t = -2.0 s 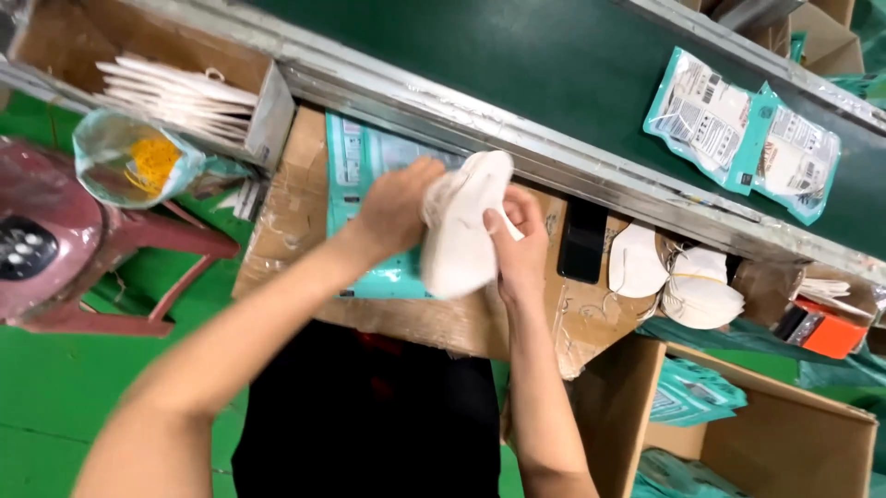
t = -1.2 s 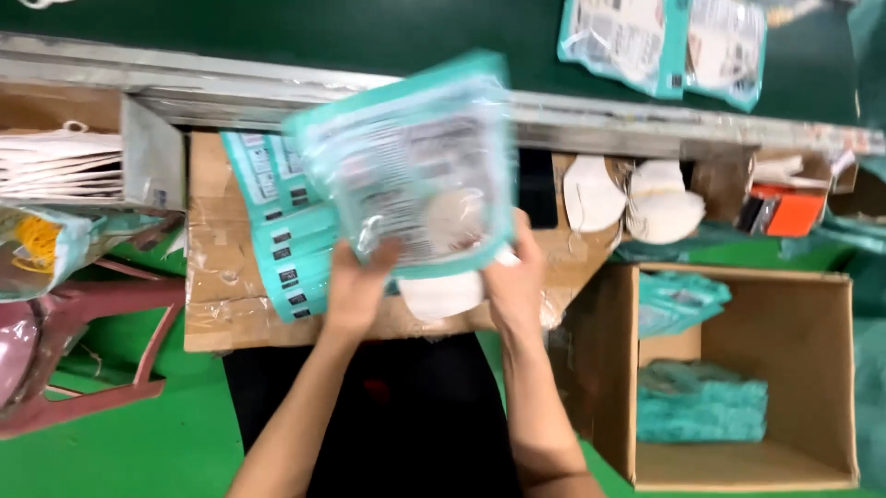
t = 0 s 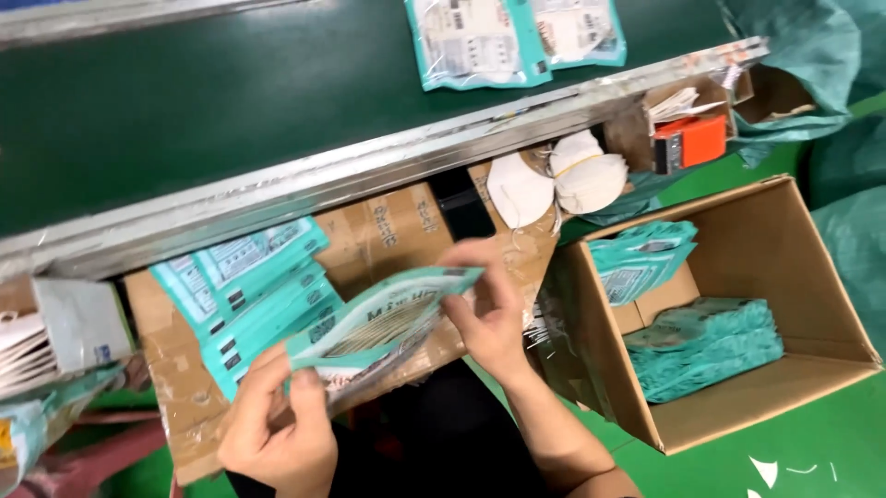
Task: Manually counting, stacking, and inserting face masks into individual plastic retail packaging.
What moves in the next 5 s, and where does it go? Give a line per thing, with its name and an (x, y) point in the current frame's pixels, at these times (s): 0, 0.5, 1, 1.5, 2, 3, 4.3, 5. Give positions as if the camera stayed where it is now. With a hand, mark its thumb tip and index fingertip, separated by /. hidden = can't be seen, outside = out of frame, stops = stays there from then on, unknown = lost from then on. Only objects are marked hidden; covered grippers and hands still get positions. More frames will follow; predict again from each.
stack of white face masks: (377, 339) (397, 379) hidden hidden hidden hidden hidden hidden
teal plastic mask pouch: (381, 329) (391, 366) (402, 235) (417, 68) stops
stack of white face masks: (23, 149) (23, 149) (23, 149) (241, 137) (425, 285) (367, 272) (342, 292) (361, 334)
teal plastic mask pouch: (256, 253) (256, 253) (256, 253) (256, 253) (256, 253) (246, 256) (246, 274) (295, 279)
left hand: (312, 362)/(307, 344) (343, 362)/(343, 353) (311, 280)/(262, 240) (257, 151)/(258, 125) (447, 325)/(396, 254) (259, 262)/(262, 262) (263, 275)/(267, 274) (317, 309)/(311, 301)
right hand: (444, 295)/(453, 264) (423, 314)/(428, 312) (406, 242)/(417, 240) (402, 234)/(406, 178) (442, 313)/(453, 259) (408, 246)/(394, 228) (375, 265)/(360, 250) (371, 314)/(375, 300)

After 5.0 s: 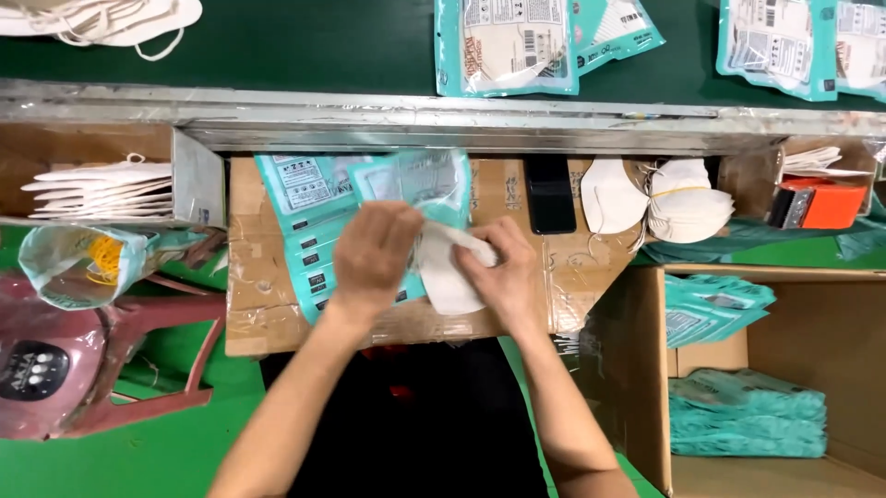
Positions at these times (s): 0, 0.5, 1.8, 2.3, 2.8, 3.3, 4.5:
stack of white face masks: (451, 267) (480, 240) (519, 270) hidden hidden hidden hidden
teal plastic mask pouch: (411, 191) (459, 179) (502, 273) (504, 289) (550, 313) (578, 326) (589, 286)
left hand: (416, 228)/(416, 218) (454, 233)/(440, 206) (465, 263)/(465, 250) (474, 271)/(473, 268) (492, 311)/(508, 300) (529, 331)/(548, 317) (566, 331)/(569, 316)
right hand: (457, 253)/(465, 241) (487, 221)/(504, 203) (566, 262)/(567, 254) (555, 276)/(558, 272) (520, 328)/(536, 321) (530, 334)/(554, 326) (551, 333)/(565, 323)

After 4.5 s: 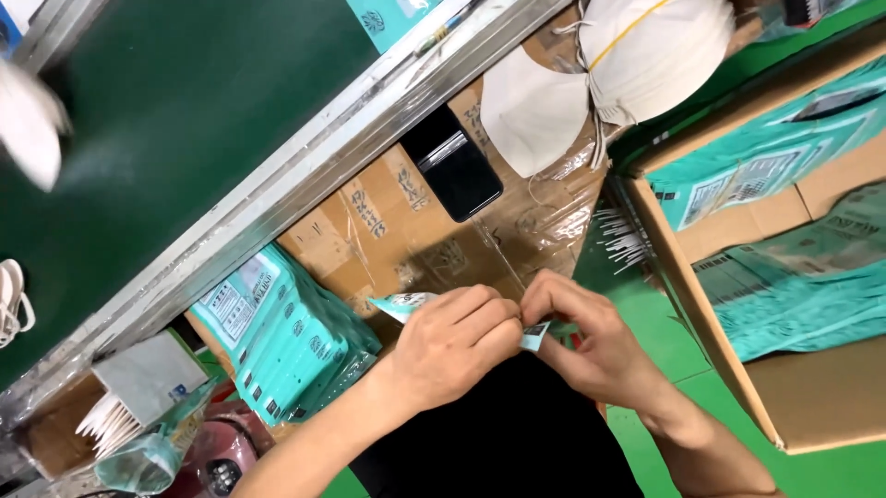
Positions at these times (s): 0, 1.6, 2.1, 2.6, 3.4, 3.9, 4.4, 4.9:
teal plastic mask pouch: (464, 318) hidden hidden hidden outside stops
teal plastic mask pouch: hidden hidden hidden hidden (481, 225) (315, 229) (343, 259) (350, 259)
stack of white face masks: (11, 302) (11, 302) (11, 302) (11, 302) (11, 302) (11, 302) (11, 302) (83, 154)
left hand: (519, 346)/(504, 333) (358, 78)/outside unknown
right hand: (530, 337)/(533, 324) (525, 137)/(529, 133) (533, 137)/(544, 123) (555, 259)/(573, 228) (460, 271)/(470, 204) (337, 302)/(305, 279) (342, 289)/(318, 258) (355, 259)/(329, 239)

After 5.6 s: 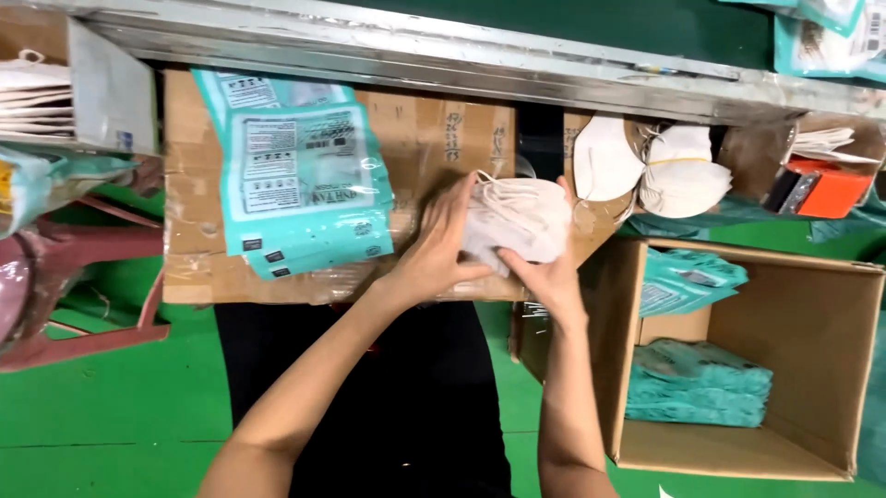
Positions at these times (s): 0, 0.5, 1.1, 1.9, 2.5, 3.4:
teal plastic mask pouch: (302, 166) (302, 166) (302, 166) (347, 186) (350, 147) (475, 264)
stack of white face masks: (515, 221) (524, 240) (527, 207) (398, 269) (425, 243) hidden
left hand: (495, 275)/(471, 170) (505, 270)/(494, 179) (349, 266)/(355, 246) (343, 243)/(342, 226) (403, 246)/(392, 225) (454, 289)/(458, 264)
right hand: (503, 249)/(560, 181) (495, 262)/(565, 192) (552, 224)/(558, 205) (415, 246)/(420, 229) (458, 237)/(460, 214) (503, 269)/(521, 251)

